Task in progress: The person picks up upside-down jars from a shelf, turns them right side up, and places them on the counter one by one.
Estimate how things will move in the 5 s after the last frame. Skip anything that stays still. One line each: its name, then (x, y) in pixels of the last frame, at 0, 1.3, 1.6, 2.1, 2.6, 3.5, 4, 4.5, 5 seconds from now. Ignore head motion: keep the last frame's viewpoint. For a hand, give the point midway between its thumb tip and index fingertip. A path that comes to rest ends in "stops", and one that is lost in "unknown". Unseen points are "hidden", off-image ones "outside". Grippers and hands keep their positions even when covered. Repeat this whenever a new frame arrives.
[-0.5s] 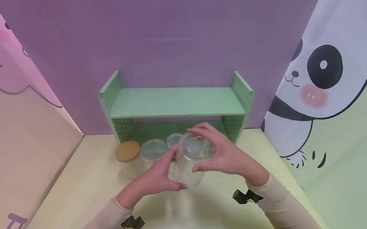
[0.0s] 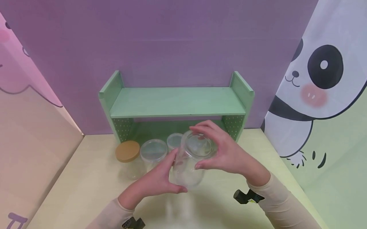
wide clear plastic jar with translucent lid: (192, 158) (180, 152) (181, 151) (181, 152) (177, 157) (179, 164) (182, 165) (185, 164) (187, 162)
left hand: (182, 166) (158, 150) (156, 148) (155, 146) (165, 146) (176, 153) (177, 155) (154, 136) (110, 114)
right hand: (187, 147) (197, 145) (196, 147) (194, 155) (185, 164) (181, 164) (181, 162) (184, 161) (186, 159)

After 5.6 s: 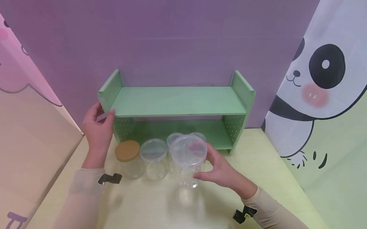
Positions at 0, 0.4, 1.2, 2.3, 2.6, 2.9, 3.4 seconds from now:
wide clear plastic jar with translucent lid: (189, 160) (194, 159) (214, 154) (220, 153) (218, 155) stops
right hand: (187, 157) (193, 155) (212, 152) (218, 150) (215, 152) (214, 153) (213, 155)

